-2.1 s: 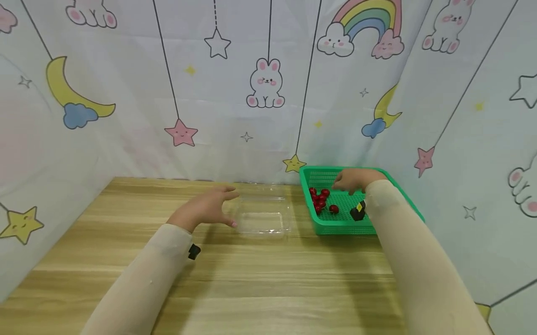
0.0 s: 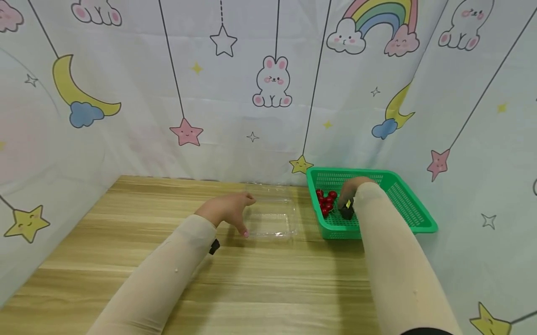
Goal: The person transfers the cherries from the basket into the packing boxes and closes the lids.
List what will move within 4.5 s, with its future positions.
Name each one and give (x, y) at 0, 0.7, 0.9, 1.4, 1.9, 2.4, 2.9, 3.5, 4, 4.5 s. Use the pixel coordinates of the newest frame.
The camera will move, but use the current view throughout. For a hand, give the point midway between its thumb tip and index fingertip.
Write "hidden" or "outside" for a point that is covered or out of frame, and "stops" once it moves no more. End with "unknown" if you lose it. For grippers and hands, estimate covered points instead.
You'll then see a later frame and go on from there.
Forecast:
dark red cherry: hidden (336, 184) (325, 183) (286, 203) (266, 220) (261, 224) stops
right hand: (337, 207) (325, 183) (314, 182) (278, 204) (261, 220) (254, 224) (271, 200) (309, 179) (324, 185) (327, 194)

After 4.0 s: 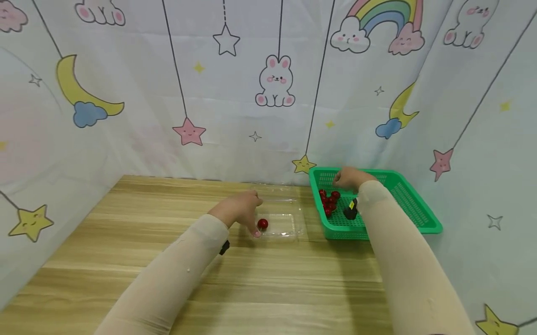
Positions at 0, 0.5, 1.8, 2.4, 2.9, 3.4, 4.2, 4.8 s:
dark red cherry: (336, 195) (335, 196) (341, 184) (304, 186) (276, 219) (267, 226) stops
right hand: (327, 185) (330, 194) (336, 184) (296, 188) (273, 220) (263, 227) (285, 196) (318, 180)

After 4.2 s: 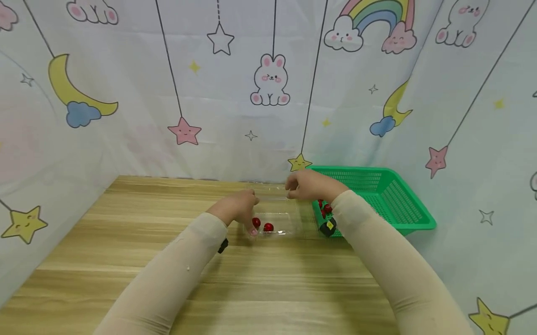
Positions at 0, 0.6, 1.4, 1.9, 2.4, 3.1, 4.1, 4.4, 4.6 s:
dark red cherry: (335, 206) (335, 206) (335, 206) (336, 207) (337, 203) (325, 186) (278, 220) (274, 226) (272, 227)
right hand: (281, 194) (314, 179) (332, 197) (330, 202) (331, 201) (315, 186) (273, 220) (269, 226) (268, 227)

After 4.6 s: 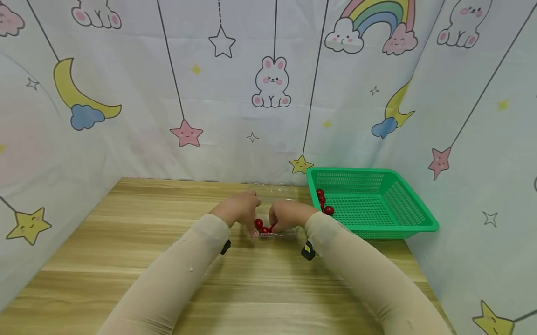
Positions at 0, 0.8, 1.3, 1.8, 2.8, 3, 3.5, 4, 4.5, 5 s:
dark red cherry: (329, 210) (329, 210) (329, 210) (329, 210) (328, 211) (329, 211) (332, 197) (322, 188) (291, 200) (273, 219)
right hand: (269, 229) (284, 197) (308, 180) (323, 196) (322, 208) (321, 208) (323, 196) (312, 186) (283, 200) (267, 216)

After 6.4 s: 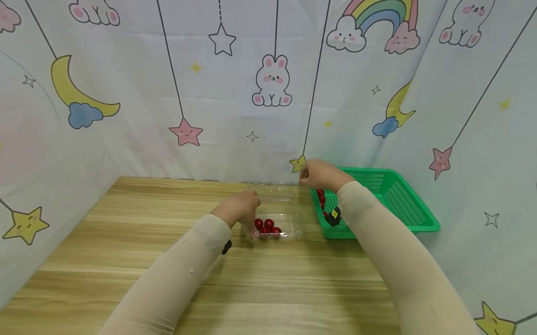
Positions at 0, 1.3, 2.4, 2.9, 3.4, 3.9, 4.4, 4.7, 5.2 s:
dark red cherry: (321, 193) (324, 193) (330, 193) (320, 180) (286, 202) (280, 225) (281, 230) stops
right hand: (294, 183) (320, 192) (328, 191) (317, 179) (280, 202) (276, 224) (278, 227) (279, 208) (307, 183)

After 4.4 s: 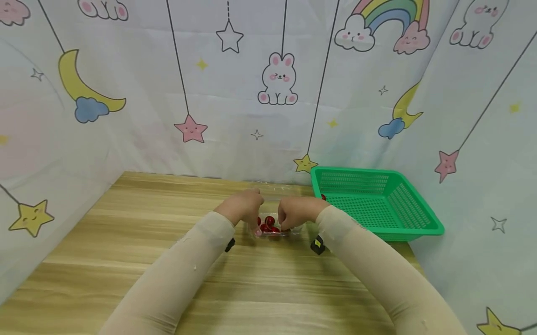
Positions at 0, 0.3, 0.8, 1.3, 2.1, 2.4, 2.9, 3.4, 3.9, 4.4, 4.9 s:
dark red cherry: (324, 197) (324, 197) (324, 197) (324, 197) (324, 197) (325, 197) (325, 196) (330, 182) (309, 181) (285, 211) (275, 222)
right hand: (281, 226) (282, 207) (311, 183) (318, 183) (316, 190) (314, 195) (314, 196) (320, 182) (300, 181) (279, 212) (268, 221)

